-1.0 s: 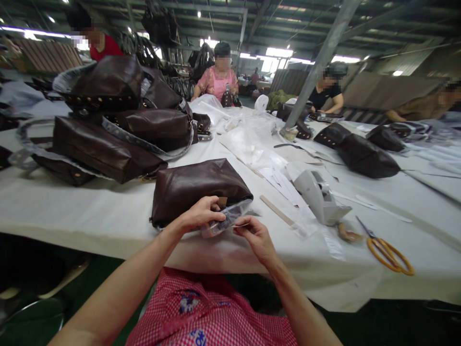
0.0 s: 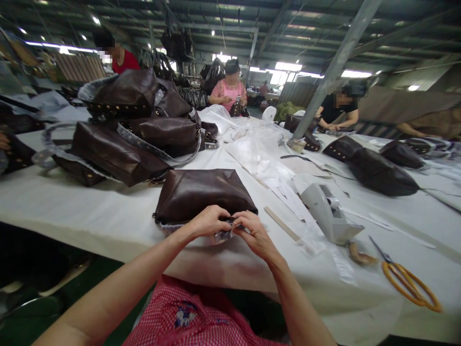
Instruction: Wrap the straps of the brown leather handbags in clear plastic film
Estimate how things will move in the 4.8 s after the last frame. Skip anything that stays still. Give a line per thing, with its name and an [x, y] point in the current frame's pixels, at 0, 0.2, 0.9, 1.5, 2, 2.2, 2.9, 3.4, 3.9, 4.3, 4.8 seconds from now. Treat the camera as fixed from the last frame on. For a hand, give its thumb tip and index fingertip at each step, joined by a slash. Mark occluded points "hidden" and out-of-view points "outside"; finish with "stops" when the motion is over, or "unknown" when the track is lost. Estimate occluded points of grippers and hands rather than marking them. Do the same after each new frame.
tan cardboard strip: [231, 223] [231, 224] [228, 227] [223, 239] [223, 241] [224, 241] [229, 240] [229, 245] [228, 248] [227, 246] [224, 234]
left hand: [231, 228]/[233, 226] [230, 228]/[234, 224] [223, 227]/[221, 214] [217, 234]/[215, 220] [217, 234]/[214, 220] [217, 234]/[213, 219] [217, 233]/[213, 219] [217, 233]/[214, 222] [217, 233]/[214, 222] [218, 233]/[214, 222] [219, 232]/[220, 230]
right hand: [234, 228]/[232, 231] [234, 228]/[230, 231] [235, 227]/[227, 228] [225, 253]/[220, 247] [216, 219]/[214, 221] [218, 220]/[216, 220] [226, 229]/[225, 231] [230, 235]/[239, 238] [234, 252]/[233, 253] [228, 224]/[228, 225] [226, 223]/[222, 227]

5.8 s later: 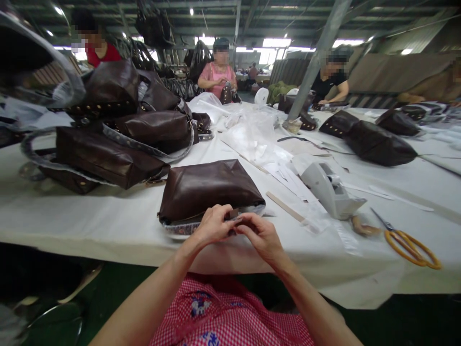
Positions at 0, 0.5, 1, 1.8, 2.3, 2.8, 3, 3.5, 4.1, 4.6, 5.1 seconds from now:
brown leather handbag with plastic-wrapped strap: [210, 192] [209, 193] [210, 189] [207, 182] [216, 202] [218, 206] stops
tan cardboard strip: [236, 221] [237, 238] [243, 213] [251, 190] [248, 229] [248, 241] [247, 239] [252, 237] [252, 238] [250, 231] [249, 230]
left hand: [237, 221]/[231, 224] [232, 231]/[235, 230] [239, 212]/[236, 212] [248, 190]/[245, 188] [246, 229]/[243, 227] [238, 251]/[248, 244] [221, 247]/[228, 241] [216, 249]/[217, 255] [235, 244]/[242, 245] [236, 241]/[242, 241] [251, 251]/[240, 247]
right hand: [240, 226]/[237, 226] [248, 249]/[237, 249] [250, 212]/[245, 216] [255, 181]/[250, 185] [252, 227]/[248, 232] [254, 245]/[247, 249] [256, 244]/[249, 248] [259, 242]/[257, 245] [258, 242]/[256, 246] [256, 234]/[253, 238] [255, 234]/[252, 238]

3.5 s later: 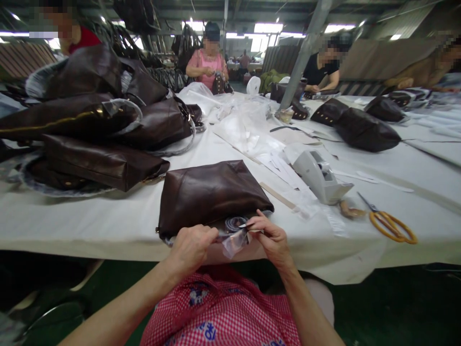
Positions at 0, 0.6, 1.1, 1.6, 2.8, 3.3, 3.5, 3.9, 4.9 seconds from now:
tan cardboard strip: [244, 226] [244, 227] [242, 221] [241, 220] [243, 224] [244, 234] [244, 241] [242, 233] hidden
left hand: [210, 240]/[211, 246] [228, 234]/[235, 234] [229, 231]/[235, 231] [244, 240]/[232, 237] [233, 229]/[228, 235] [231, 236]/[227, 241] stops
right hand: [251, 230]/[249, 234] [250, 230]/[248, 234] [248, 223]/[245, 227] [247, 223]/[244, 227] [258, 230]/[256, 231] [255, 245]/[250, 246] [259, 256]/[245, 253] [254, 247]/[244, 246] [234, 219]/[234, 222]

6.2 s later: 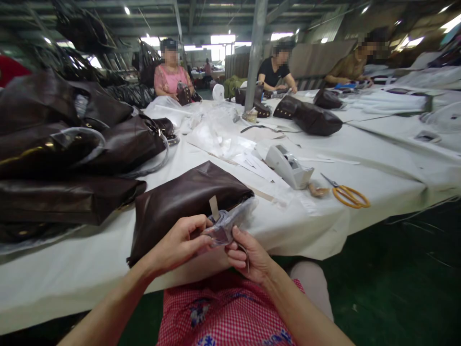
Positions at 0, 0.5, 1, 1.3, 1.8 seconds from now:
brown leather handbag with plastic-wrapped strap: [188, 210] [183, 208] [187, 208] [188, 205] [191, 198]
tan cardboard strip: [218, 216] [213, 207] [219, 203] [217, 197] [219, 189]
left hand: [214, 240]/[209, 244] [216, 225]/[208, 234] [222, 217]/[214, 225] [222, 209]/[213, 217] [224, 201]/[217, 208]
right hand: [235, 229]/[232, 241] [226, 224]/[231, 231] [231, 223]/[233, 227] [225, 223]/[228, 220] [224, 210]/[228, 211]

